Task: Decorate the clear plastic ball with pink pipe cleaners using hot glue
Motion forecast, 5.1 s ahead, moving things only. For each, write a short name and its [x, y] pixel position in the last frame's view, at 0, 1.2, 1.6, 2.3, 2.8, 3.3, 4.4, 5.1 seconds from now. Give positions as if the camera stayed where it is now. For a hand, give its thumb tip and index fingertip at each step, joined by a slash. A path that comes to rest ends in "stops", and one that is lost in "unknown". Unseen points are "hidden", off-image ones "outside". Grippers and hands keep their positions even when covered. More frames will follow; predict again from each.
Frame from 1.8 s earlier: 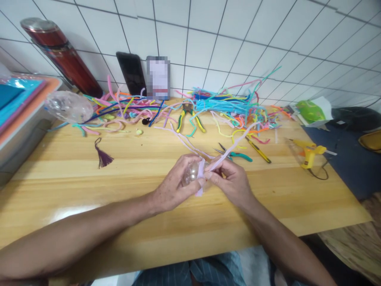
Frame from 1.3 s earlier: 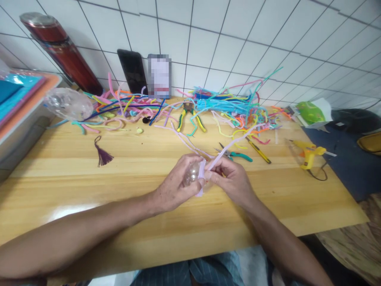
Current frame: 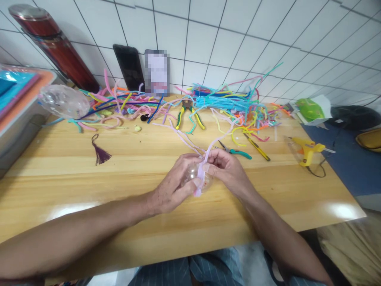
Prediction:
clear plastic ball: [197, 176] [198, 180] [198, 178] [193, 172] [192, 174] [192, 172] [189, 168] [190, 165]
pale pink pipe cleaner: [202, 170] [203, 173] [202, 172] [197, 167] [196, 168] [196, 167] [195, 163] [195, 159]
left hand: [198, 181]/[205, 163] [200, 190]/[208, 166] [201, 189]/[207, 166] [197, 182]/[201, 160] [196, 181]/[202, 160] [196, 180]/[201, 160] [199, 178]/[193, 153] [198, 175]/[196, 149]
right hand: [200, 167]/[204, 162] [201, 168]/[206, 165] [210, 170]/[210, 169] [203, 180]/[195, 172] [201, 179]/[195, 171] [201, 179]/[194, 171] [198, 181]/[194, 168] [197, 179]/[194, 162]

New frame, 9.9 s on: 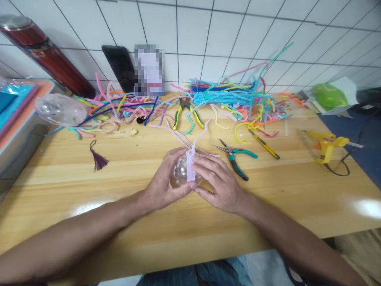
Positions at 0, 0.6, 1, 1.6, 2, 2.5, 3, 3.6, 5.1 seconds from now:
left hand: [196, 183]/[191, 151] [196, 182]/[193, 153] [197, 186]/[191, 152] [196, 184]/[188, 149] [196, 184]/[191, 151] [197, 188]/[190, 151] [200, 192]/[191, 149] [200, 193]/[191, 150] [199, 185]/[193, 152]

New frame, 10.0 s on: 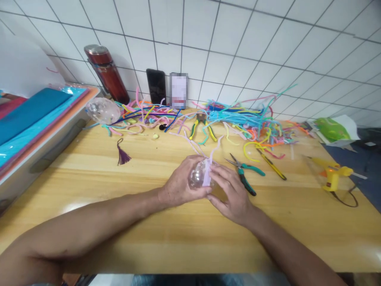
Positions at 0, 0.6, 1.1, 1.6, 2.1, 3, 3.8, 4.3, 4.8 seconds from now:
right hand: [208, 192]/[209, 172] [208, 192]/[210, 171] [206, 191]/[210, 167] [207, 191]/[213, 165] [208, 192]/[217, 166] [208, 196]/[211, 172] [208, 194]/[207, 176] stops

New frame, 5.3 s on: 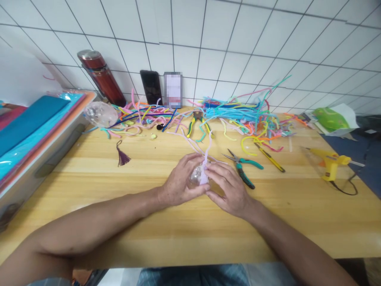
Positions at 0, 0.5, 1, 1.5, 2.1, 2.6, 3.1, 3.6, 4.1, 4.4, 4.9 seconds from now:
clear plastic ball: [199, 176] [200, 176] [200, 176] [199, 176] [201, 175] [202, 177] [202, 178] [204, 176] [204, 172] [200, 167] [200, 164]
pale pink pipe cleaner: [204, 171] [205, 171] [204, 170] [204, 172] [205, 170] [206, 173] [206, 174] [205, 173] [205, 170] [197, 161] [196, 158]
left hand: [208, 186]/[209, 160] [209, 187]/[210, 159] [210, 189]/[209, 159] [209, 190]/[208, 160] [207, 187]/[206, 159] [209, 189]/[209, 164] [208, 189]/[209, 163] [210, 199]/[210, 161] [208, 191]/[210, 158] [203, 176]/[199, 152] [201, 174]/[196, 150]
right hand: [206, 189]/[203, 170] [206, 190]/[204, 170] [206, 189]/[207, 167] [206, 191]/[205, 170] [209, 188]/[210, 167] [208, 169]/[208, 164] [206, 167]/[205, 161] [208, 164]/[208, 162] [208, 165]/[206, 163] [210, 166]/[207, 154] [201, 178]/[206, 154]

